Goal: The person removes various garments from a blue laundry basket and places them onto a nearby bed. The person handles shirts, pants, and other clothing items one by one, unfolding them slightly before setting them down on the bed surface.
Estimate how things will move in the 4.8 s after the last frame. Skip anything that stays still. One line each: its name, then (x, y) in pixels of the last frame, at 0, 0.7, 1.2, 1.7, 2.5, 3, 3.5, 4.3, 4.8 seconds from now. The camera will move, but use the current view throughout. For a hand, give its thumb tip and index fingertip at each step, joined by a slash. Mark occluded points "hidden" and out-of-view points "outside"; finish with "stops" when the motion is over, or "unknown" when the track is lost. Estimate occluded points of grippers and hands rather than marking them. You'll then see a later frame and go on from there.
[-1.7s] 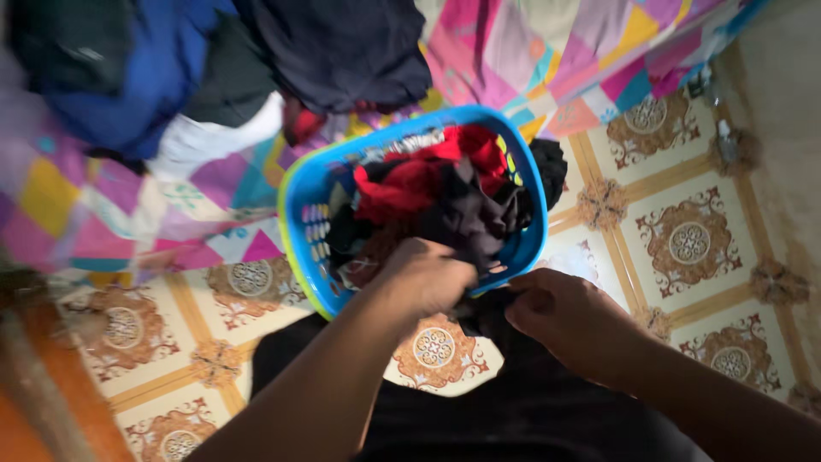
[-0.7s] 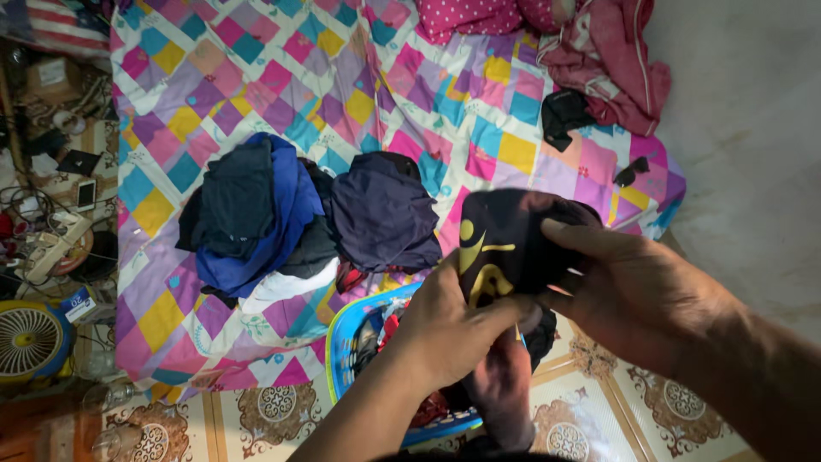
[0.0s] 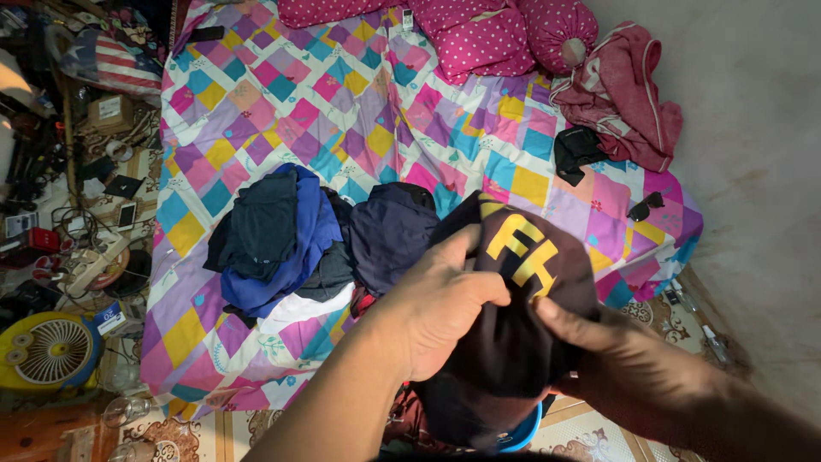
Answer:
dark shirt with yellow lettering: (513, 308) (500, 318) (541, 282) (531, 294) (526, 288) (461, 267) (460, 274) (406, 324) (279, 220)
left hand: (499, 290)/(515, 245) (471, 270)/(496, 236) (471, 274)/(513, 317) (454, 255)/(472, 232) (456, 262)/(477, 243) (388, 250)/(411, 242) (368, 226)/(398, 229) (352, 320)/(354, 287) (231, 223)/(239, 244)
right hand: (554, 303)/(513, 310) (546, 284)/(516, 267) (598, 231)/(545, 237) (602, 267)/(545, 268) (552, 273)/(520, 277) (524, 305)/(492, 288) (506, 314)/(477, 296) (431, 312)/(429, 309) (429, 305)/(426, 323)

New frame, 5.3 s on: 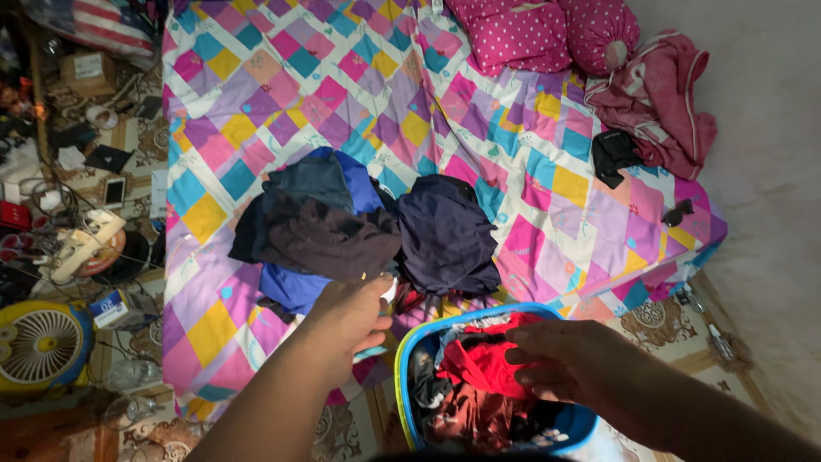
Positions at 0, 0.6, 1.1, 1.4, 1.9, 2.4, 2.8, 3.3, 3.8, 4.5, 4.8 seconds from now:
small black garment: (574, 340) (574, 340) (574, 340) (574, 340) (574, 340) (574, 340) (574, 340) (574, 340) (574, 340) (514, 324) (543, 316)
left hand: (387, 278)/(384, 290) (471, 380)/(475, 388) (540, 424)/(544, 429) (572, 444)/(574, 449) (606, 437)/(612, 452) (627, 417)/(631, 432) (658, 391)/(656, 407) (643, 379)/(632, 378) (553, 352)/(542, 347) (508, 369)/(506, 358) (532, 339)/(518, 331)
right hand: (530, 330)/(517, 348) (577, 412)/(557, 419) (647, 443)/(629, 446) (661, 448)/outside (687, 449)/(680, 461) (702, 427)/(691, 437) (745, 395)/(738, 407) (702, 358)/(696, 362) (576, 344)/(568, 339) (542, 345)/(537, 343) (563, 335)/(560, 335)

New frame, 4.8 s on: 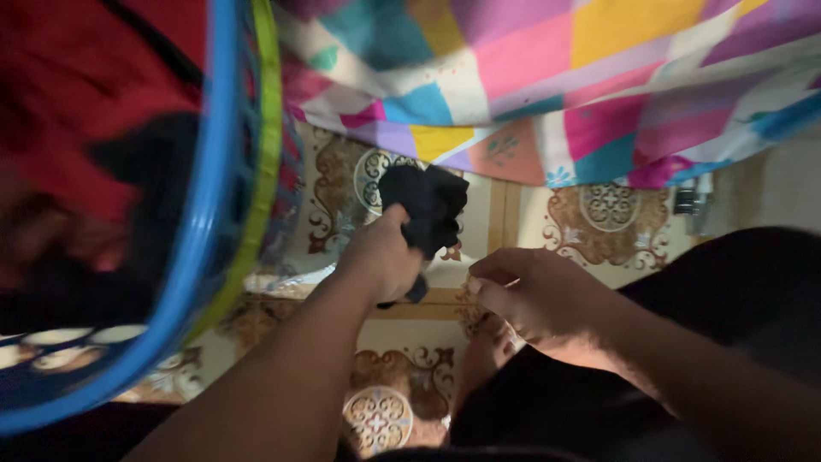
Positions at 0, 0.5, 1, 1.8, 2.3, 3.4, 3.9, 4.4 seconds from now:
right hand: (469, 287)/(474, 279) outside/(727, 449) unknown

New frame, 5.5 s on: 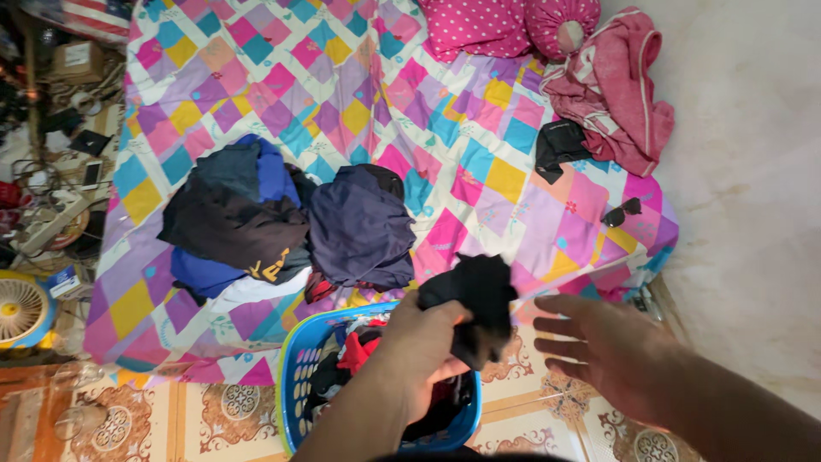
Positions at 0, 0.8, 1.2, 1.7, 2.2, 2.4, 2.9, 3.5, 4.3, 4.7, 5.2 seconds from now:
small black garment: (472, 303) (455, 238) stops
red and black shirt: (362, 352) (362, 352) (362, 352) (362, 352) (362, 352) (362, 352) (362, 352) (410, 344) outside outside (347, 451)
left hand: (468, 308)/(465, 295) (443, 294)/(437, 320) (443, 293)/(439, 306) (416, 347)/(418, 354) (368, 401)/(369, 415) (364, 404)/(362, 421) (370, 399)/(365, 407) (409, 341)/(400, 336) (354, 375)/(376, 404) (351, 360)/(375, 358) (284, 322)/(321, 320)
right hand: (553, 297)/(539, 309) (526, 298)/(510, 316) (521, 307)/(498, 323) (501, 349)/(483, 362) (437, 414)/(431, 429) (414, 437)/(415, 459) (430, 436)/(433, 457) (437, 411)/(439, 409) (450, 405)/(419, 414) (454, 398)/(441, 433) (541, 356)/(504, 334)

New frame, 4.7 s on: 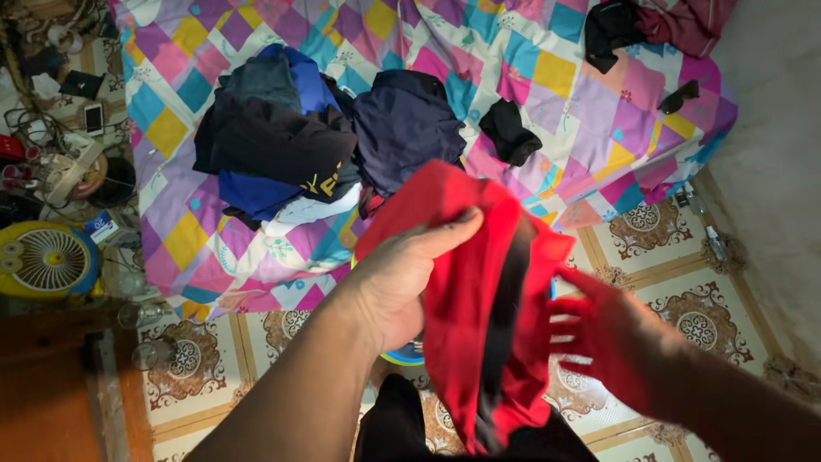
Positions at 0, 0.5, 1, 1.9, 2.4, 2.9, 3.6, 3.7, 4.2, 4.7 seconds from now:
red and black shirt: (472, 295) (566, 254) (607, 270) (627, 254) (640, 214) (610, 269) (641, 208) (613, 209) (674, 219) (687, 206)
left hand: (465, 222)/(484, 223) (381, 189)/(419, 187) (449, 272)/(429, 276) (608, 232)/(582, 213) (509, 148)/(498, 190) (723, 273)/(693, 263) (504, 183)/(486, 170) (519, 169)/(489, 161) (614, 205)/(614, 158) (628, 257)/(589, 265)
right hand: (556, 267)/(538, 307) (699, 185)/(636, 177) (703, 148)/(631, 164) (683, 165)/(633, 175) (741, 124)/(673, 154) (642, 196)/(608, 225) (728, 119)/(683, 134) (731, 135)/(689, 143) (599, 270)/(577, 251) (672, 176)/(629, 150)

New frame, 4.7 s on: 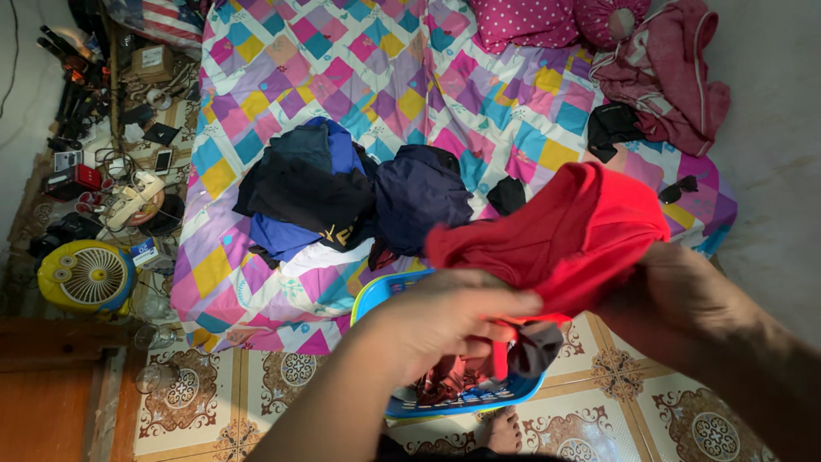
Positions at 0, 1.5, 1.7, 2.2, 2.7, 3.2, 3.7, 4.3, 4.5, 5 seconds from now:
red and black shirt: (558, 250) (534, 259) (538, 263) (491, 298) (432, 266) (355, 258) (318, 204) (291, 206) stops
left hand: (540, 297)/(524, 309) (488, 304)/(466, 262) (518, 277)/(504, 255) (443, 231)/(393, 272) (320, 237)/(359, 248) (259, 199)/(298, 217) (267, 167)/(277, 169) (335, 268)/(339, 275) (366, 309)/(368, 314) (416, 368)/(415, 381)
right hand: (600, 242)/(570, 219) (565, 203)/(559, 223) (650, 198)/(569, 216) (520, 256)/(507, 258) (509, 201)/(478, 208) (373, 212)/(375, 214) (297, 235)/(309, 218) (382, 334)/(393, 351) (407, 365)/(419, 369) (467, 406)/(477, 419)

